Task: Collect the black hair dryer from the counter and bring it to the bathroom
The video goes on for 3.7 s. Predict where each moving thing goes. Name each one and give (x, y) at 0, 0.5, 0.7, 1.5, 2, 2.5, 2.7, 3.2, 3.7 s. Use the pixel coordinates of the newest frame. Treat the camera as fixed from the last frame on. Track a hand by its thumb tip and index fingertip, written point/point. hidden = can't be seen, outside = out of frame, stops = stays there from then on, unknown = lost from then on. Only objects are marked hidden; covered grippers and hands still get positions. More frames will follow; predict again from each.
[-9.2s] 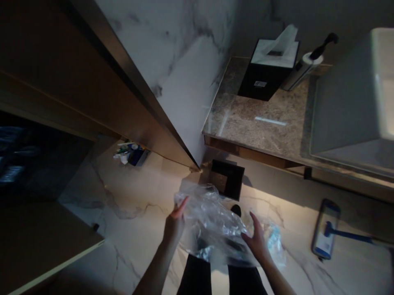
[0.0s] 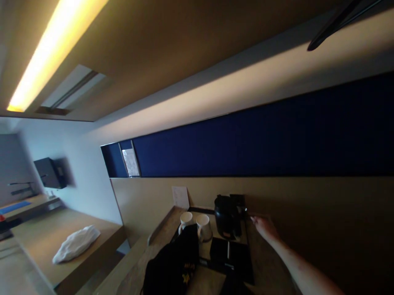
black hair dryer with cord: (234, 286) outside outside hidden outside outside outside outside outside
right hand: (252, 218)/(252, 224) (245, 229)/(247, 242) (260, 241)/(260, 255) unknown

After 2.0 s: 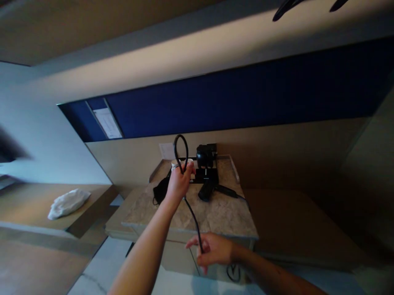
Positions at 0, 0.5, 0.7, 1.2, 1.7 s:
black hair dryer with cord: (212, 191) (217, 195) (216, 189) (219, 189) (226, 198)
left hand: (190, 162)/(191, 174) (220, 193)/(216, 194) (209, 179)/(206, 191) (211, 176)/(210, 185) (250, 214)/(241, 200)
right hand: (197, 260)/(188, 248) (199, 171)/(204, 171) (220, 176)/(221, 167) (232, 209)/(230, 206) (219, 177)/(222, 179)

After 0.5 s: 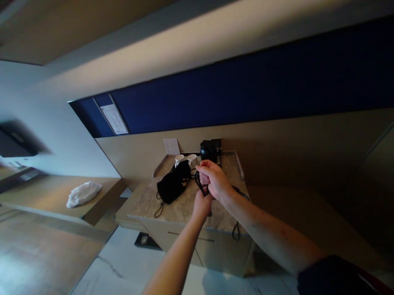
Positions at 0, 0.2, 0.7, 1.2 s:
black hair dryer with cord: (215, 193) (215, 186) (219, 186) (225, 196)
left hand: (219, 190)/(216, 191) (207, 175)/(204, 187) (209, 173)/(209, 181) (250, 213)/(241, 198)
right hand: (195, 167)/(202, 167) (218, 172)/(221, 163) (231, 207)/(231, 203) (218, 173)/(222, 176)

